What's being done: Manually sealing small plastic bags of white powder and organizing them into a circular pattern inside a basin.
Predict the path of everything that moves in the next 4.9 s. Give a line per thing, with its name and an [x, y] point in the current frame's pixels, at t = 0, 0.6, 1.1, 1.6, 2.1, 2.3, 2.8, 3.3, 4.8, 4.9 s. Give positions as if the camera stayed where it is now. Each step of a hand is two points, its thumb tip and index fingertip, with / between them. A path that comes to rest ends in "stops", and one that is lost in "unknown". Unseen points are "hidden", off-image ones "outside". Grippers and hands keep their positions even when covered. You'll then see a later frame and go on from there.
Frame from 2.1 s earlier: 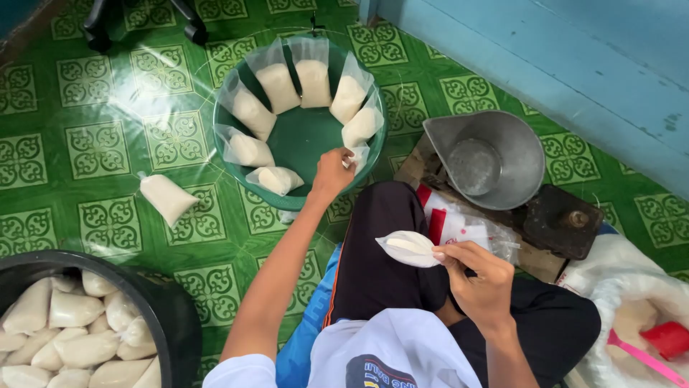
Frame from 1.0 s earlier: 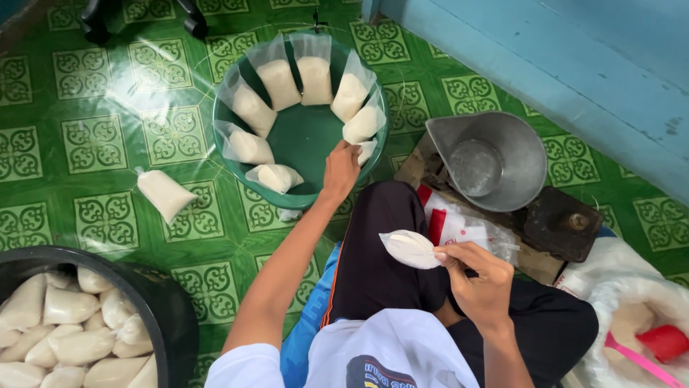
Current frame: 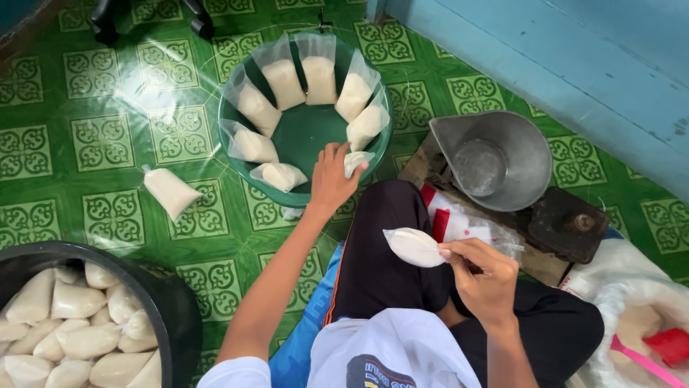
small plastic bag of white powder: [415, 247] [462, 241] [493, 244] [474, 261] [433, 261] [413, 256] [412, 259] [414, 258] [409, 266] [408, 265]
left hand: [364, 162]/[350, 144] [473, 278]/[468, 211] [503, 281]/[483, 226] [497, 292]/[470, 246] [446, 282]/[435, 249] [437, 276]/[428, 248] [415, 264]/[413, 248] [389, 260]/[384, 246] [383, 275]/[374, 267] [381, 272]/[373, 267]
right hand: [445, 247]/[440, 247] [510, 218]/[508, 233] [498, 280]/[460, 234] [486, 302]/[444, 276] [460, 267]/[458, 242] [441, 254]/[444, 256] [430, 251]/[435, 256] [427, 254]/[432, 257] [413, 207]/[425, 177] [407, 198]/[408, 173]

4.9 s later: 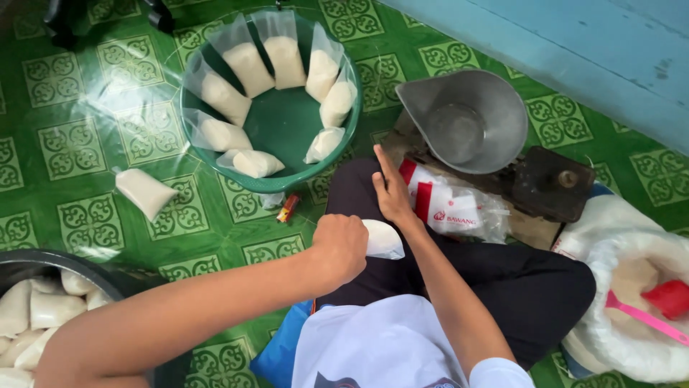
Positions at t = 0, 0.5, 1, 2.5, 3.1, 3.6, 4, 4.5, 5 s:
small plastic bag of white powder: [381, 239] [385, 231] [391, 233] [374, 234] [411, 266] [409, 275] [388, 198] [373, 200] [383, 206]
left hand: [354, 249]/[346, 244] [357, 238]/[349, 236] [364, 239]/[354, 235] [373, 199]/[373, 169] [354, 288]/[345, 261] [388, 294]/[357, 248] [370, 200]/[376, 199] [362, 190]/[363, 191] [372, 227]/[359, 184]
right hand: [377, 172]/[377, 146] [391, 215]/[398, 188] [411, 255]/[421, 209] [417, 259]/[389, 237] [441, 257]/[425, 258] [437, 255]/[417, 252] [417, 204]/[401, 195] [399, 198]/[395, 196] [385, 199]/[391, 200]

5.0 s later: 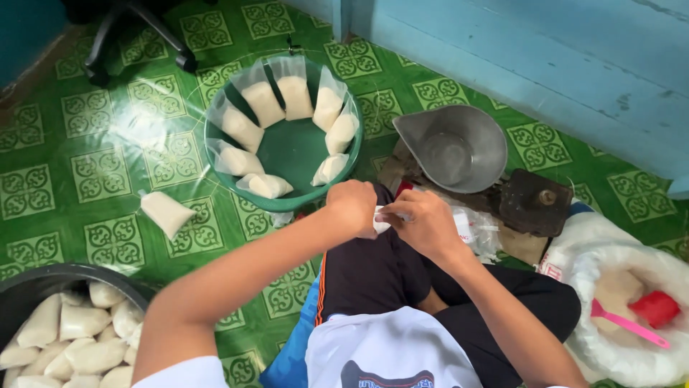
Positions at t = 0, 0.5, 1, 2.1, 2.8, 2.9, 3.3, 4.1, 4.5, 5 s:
small plastic bag of white powder: [381, 220] [380, 220] hidden [379, 233] [380, 234] [380, 233] [380, 233] [378, 226] [378, 232] [382, 231]
left hand: [373, 239]/[360, 202] [351, 230]/[353, 223] [365, 227]/[362, 226] [355, 223]/[355, 230] [366, 230]/[361, 227] [367, 230]/[362, 227] [361, 228]/[358, 231] [359, 226]/[355, 235] [359, 235]/[354, 240] [365, 232]/[357, 232]
right hand: [383, 213]/[388, 214] [400, 222]/[397, 220] [377, 236]/[381, 201] [389, 216]/[394, 224] [380, 234]/[396, 227] [382, 232]/[397, 227] [393, 226]/[401, 232] [392, 225]/[398, 222] [386, 239]/[404, 231] [393, 227]/[403, 230]

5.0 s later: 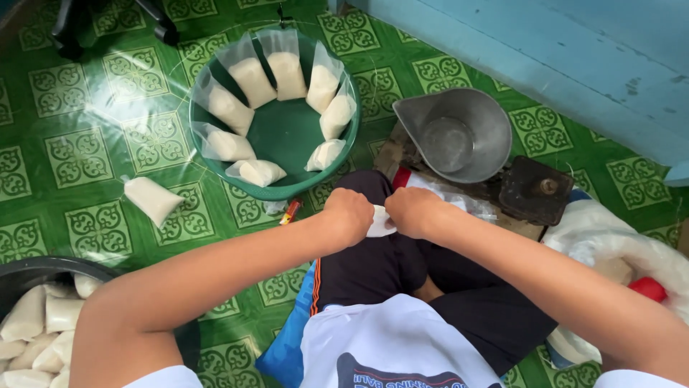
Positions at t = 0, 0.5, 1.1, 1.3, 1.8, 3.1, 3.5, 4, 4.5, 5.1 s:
small plastic bag of white powder: [380, 221] [374, 217] [377, 230] [381, 236] [396, 260] [386, 266] [400, 269] [391, 234] [370, 212] [371, 212]
left hand: [362, 222]/[354, 222] [367, 254]/[373, 185] [399, 236]/[386, 220] [405, 241]/[392, 235] [416, 266]/[397, 265] [411, 276]/[390, 265] [418, 286]/[402, 278] [405, 245]/[386, 239] [389, 221]/[383, 200] [362, 207]/[360, 203]
right hand: [391, 217]/[401, 220] [409, 208]/[415, 213] [397, 233]/[400, 194] [391, 230]/[393, 218] [420, 231]/[414, 230] [376, 230]/[396, 245] [383, 215]/[423, 235] [415, 195]/[407, 177] [392, 205]/[393, 206] [398, 194]/[393, 196]

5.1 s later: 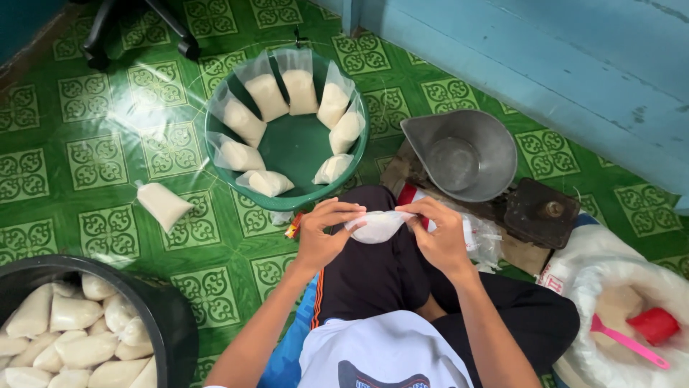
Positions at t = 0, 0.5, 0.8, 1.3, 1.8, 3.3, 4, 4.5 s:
small plastic bag of white powder: [376, 226] [379, 228] [381, 231] [385, 233] [382, 234] [378, 253] [389, 256] [390, 260]
left hand: [366, 222]/[365, 218] [397, 235]/[382, 186] [378, 244]/[362, 219] [355, 241]/[353, 229] [362, 234]/[360, 229] [375, 247]/[363, 244] [370, 257]/[370, 264] [367, 261]/[364, 271]
right hand: [402, 210]/[398, 212] [393, 214]/[395, 214] [390, 218]/[396, 221] [403, 225]/[404, 226] [382, 258]/[387, 217] [383, 258]/[401, 259] [392, 261]/[412, 268] [416, 265]/[426, 271]

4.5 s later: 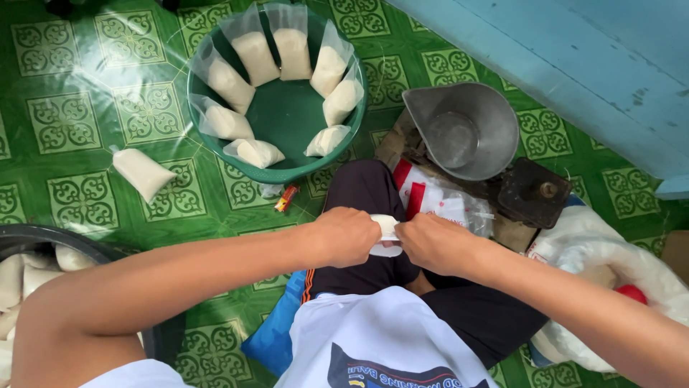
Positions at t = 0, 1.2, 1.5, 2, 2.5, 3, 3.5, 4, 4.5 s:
small plastic bag of white powder: [385, 235] [393, 239] [392, 238] [395, 248] [390, 245] [380, 230] [380, 237] [381, 238] [389, 257]
left hand: [363, 236]/[360, 246] [388, 233]/[370, 240] [397, 239]/[360, 251] [399, 226]/[385, 258] [392, 236]/[384, 255] [377, 225]/[372, 241] [376, 233]/[372, 246] [379, 235]/[374, 250] [381, 253]/[382, 262]
right hand: [412, 241]/[421, 247] [398, 243]/[429, 248] [406, 242]/[426, 259] [403, 234]/[420, 257] [395, 237]/[412, 259] [383, 227]/[390, 245] [384, 233]/[390, 253] [389, 236]/[397, 251] [401, 256]/[416, 269]

